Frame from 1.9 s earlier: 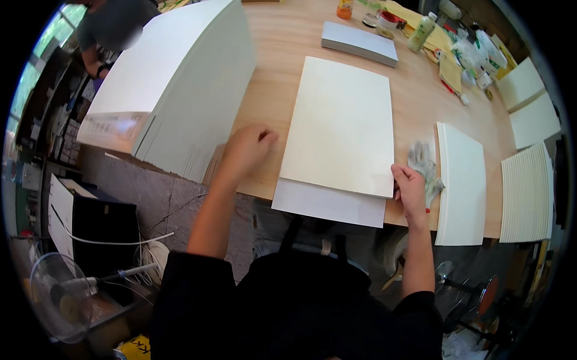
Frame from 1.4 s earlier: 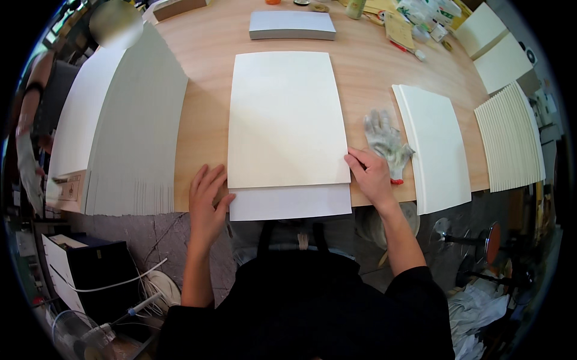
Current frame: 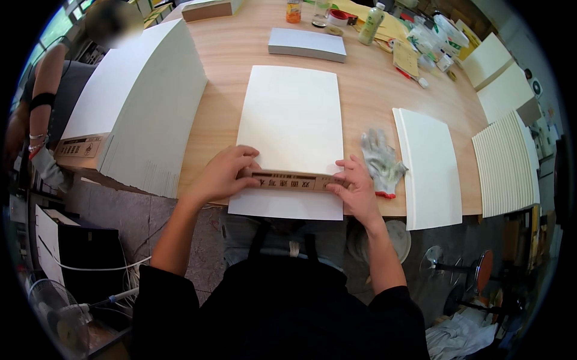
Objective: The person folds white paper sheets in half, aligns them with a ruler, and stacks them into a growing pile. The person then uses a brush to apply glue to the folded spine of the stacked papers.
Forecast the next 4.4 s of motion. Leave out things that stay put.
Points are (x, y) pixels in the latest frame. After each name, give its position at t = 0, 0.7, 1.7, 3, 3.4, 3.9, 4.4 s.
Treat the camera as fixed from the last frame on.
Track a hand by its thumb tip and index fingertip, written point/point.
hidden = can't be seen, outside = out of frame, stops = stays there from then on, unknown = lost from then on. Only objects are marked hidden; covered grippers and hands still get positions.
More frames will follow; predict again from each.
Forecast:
cream paper pad: (292, 119) (290, 118) (294, 109) (205, 73) (128, 115) (126, 101) (126, 101)
brown printed spine strip, white-backed: (291, 182) (293, 177) (297, 176) (178, 143) (115, 165) (101, 166) (101, 166)
gray work glove with red cuff: (383, 162) (383, 162) (242, 199) (374, 168) stops
left hand: (254, 185)/(255, 169) (294, 163)/(324, 167) (301, 164)/(331, 165) (127, 133)/(128, 123) (97, 179)/(87, 159) (74, 181)/(66, 160) (409, 213)/(419, 207)
right hand: (330, 191)/(334, 174) (353, 160)/(359, 156) (232, 188)/(223, 172) (264, 87)/(254, 80) (147, 94)/(162, 89) (260, 200)/(253, 190) (352, 249)/(355, 241)

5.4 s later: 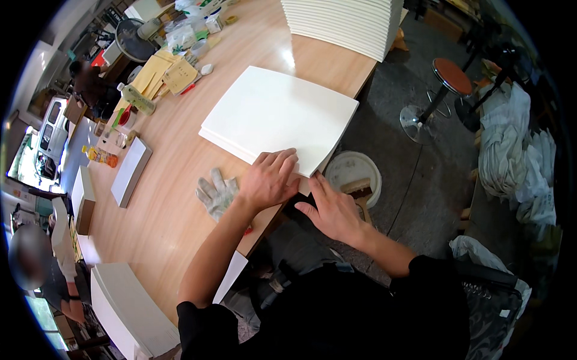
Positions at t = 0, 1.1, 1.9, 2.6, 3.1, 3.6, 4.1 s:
cream paper pad: (281, 115) (196, 188) (183, 223) (180, 233) (180, 235) (180, 235) (174, 240)
left hand: (296, 173)/(293, 161) (134, 245)/(128, 238) (174, 268)/(177, 271) (206, 305)/(190, 298) (206, 308)/(189, 299) (203, 306)/(183, 298) (227, 293)/(197, 264)
right hand: (300, 204)/(311, 170) (248, 195)/(235, 183) (216, 220)/(215, 213) (221, 219)/(218, 210) (222, 227)/(219, 217) (223, 226)/(220, 215) (245, 236)/(230, 216)

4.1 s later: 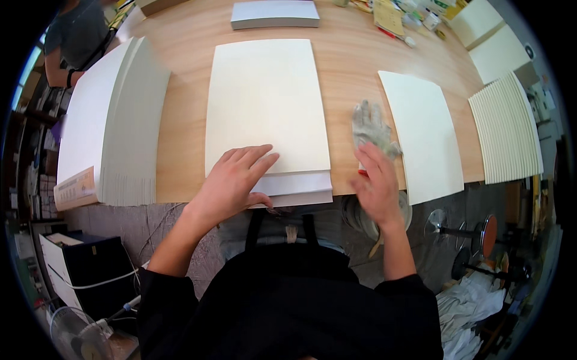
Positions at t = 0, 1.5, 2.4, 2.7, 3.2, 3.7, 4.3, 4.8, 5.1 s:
cream paper pad: (267, 105) (264, 100) (263, 102) (264, 99) (270, 97) (281, 84) (185, 66) (245, 77) (166, 87)
brown printed spine strip, white-backed: (281, 184) (276, 161) (271, 161) (268, 159) (274, 157) (272, 102) (176, 152) (222, 154) (151, 176)
gray work glove with red cuff: (372, 132) (372, 132) (236, 188) (332, 169) (364, 146) (371, 143) stops
left hand: (264, 204)/(277, 153) (282, 144)/(319, 147) (269, 148)/(316, 142) (252, 149)/(307, 117) (252, 173)/(260, 156) (219, 94)/(220, 93) (127, 174)/(128, 159) (164, 159)/(168, 138) (120, 177)/(117, 162)
right hand: (345, 180)/(355, 154) (371, 121)/(370, 114) (211, 191)/(205, 183) (307, 179)/(305, 173) (362, 145)/(362, 133) (320, 95)/(300, 98) (270, 85)/(256, 76) (317, 110)/(304, 95) (243, 99)/(241, 77)

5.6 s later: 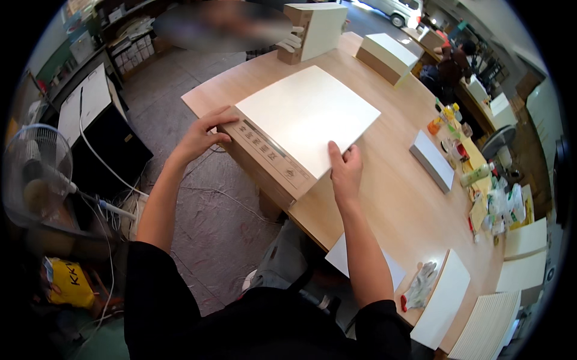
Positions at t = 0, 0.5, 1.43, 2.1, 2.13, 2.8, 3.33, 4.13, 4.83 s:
cream paper pad: (444, 301) (444, 301) (448, 304) (432, 283) (437, 271) (391, 216) (389, 217) (392, 221) (397, 222)
brown printed spine strip, white-backed: (347, 259) (347, 259) (347, 259) (347, 259) (347, 259) (347, 259) (347, 259) (347, 259) (365, 271)
left hand: (225, 140)/(236, 118) (270, 113)/(274, 80) (424, 320)/(425, 315) (454, 250)/(454, 249) (451, 242)/(454, 239) (357, 206)/(349, 210) (324, 236)/(333, 222) (317, 240)/(331, 223) (349, 268)/(380, 251)
right hand: (331, 143)/(334, 147) (362, 271)/(356, 267) (400, 325)/(417, 327) (418, 327)/(419, 310) (420, 322)/(422, 304) (409, 266)/(405, 260) (406, 269)/(402, 264) (402, 271)/(404, 266) (388, 297)/(404, 282)

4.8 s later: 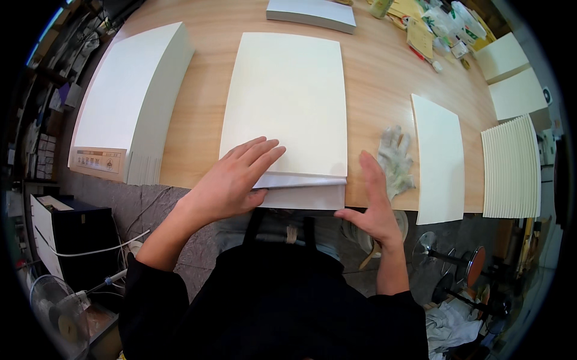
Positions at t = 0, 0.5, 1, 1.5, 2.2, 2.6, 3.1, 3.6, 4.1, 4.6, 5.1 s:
cream paper pad: (288, 103) (290, 95) (293, 92) (291, 91) (295, 93) (293, 83) (230, 51) (124, 90) (122, 83) (122, 83) hidden
cream paper pad: (440, 157) (440, 157) (440, 157) (440, 157) (440, 157) (440, 157) (440, 157) (440, 157) (440, 157) (445, 162) (408, 157)
brown printed spine strip, white-backed: (293, 181) (289, 160) (297, 158) (285, 161) (297, 159) (292, 139) (186, 106) (100, 159) (95, 157) (95, 157) hidden
gray work glove with red cuff: (395, 162) (395, 162) (395, 162) (331, 170) (397, 172) (390, 158) stops
left hand: (263, 194)/(282, 152) (258, 155)/(245, 146) (287, 142)/(327, 145) (302, 142)/(333, 152) (285, 150)/(326, 139) (269, 148)/(273, 137) (152, 104)/(162, 92) (98, 160)/(99, 147) (178, 113)/(185, 92) (424, 209)/(429, 204) (387, 123)/(402, 120)
right hand: (344, 198)/(353, 169) (332, 155)/(345, 155) (382, 133)/(384, 128) (330, 183)/(327, 175) (385, 180)/(384, 172) (384, 145)/(383, 142) (282, 75)/(278, 59) (146, 84)/(155, 78) (238, 177)/(239, 169) (380, 242)/(374, 239) (424, 221)/(416, 210)

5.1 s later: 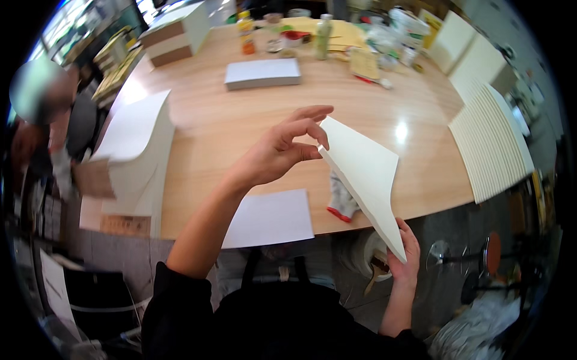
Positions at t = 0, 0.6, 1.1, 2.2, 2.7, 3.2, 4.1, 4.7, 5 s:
cream paper pad: (365, 175) (307, 125) (259, 159) (251, 160) (252, 159) (248, 159) (252, 153) stops
brown printed spine strip, white-backed: (269, 218) (269, 218) (269, 218) (269, 218) (269, 218) (262, 225) (266, 207) (266, 208) (261, 206)
gray work glove with red cuff: (343, 198) (343, 198) (343, 198) (343, 198) (343, 198) (343, 198) (341, 179) (225, 223) (334, 205)
left hand: (316, 154)/(323, 147) (212, 137)/(227, 138) (216, 189)/(216, 196) (210, 235)/(204, 215) (236, 239)/(228, 203) (232, 229)/(232, 206) (260, 196)/(299, 191) (269, 191)/(296, 193) (256, 190)/(294, 190)
right hand: (403, 227)/(394, 220) (349, 188)/(344, 173) (315, 184)/(315, 175) (308, 192)/(310, 182) (316, 188)/(317, 178) (303, 228)/(299, 198) (344, 176)/(342, 167) (214, 241)/(216, 236) (322, 218)/(320, 214)

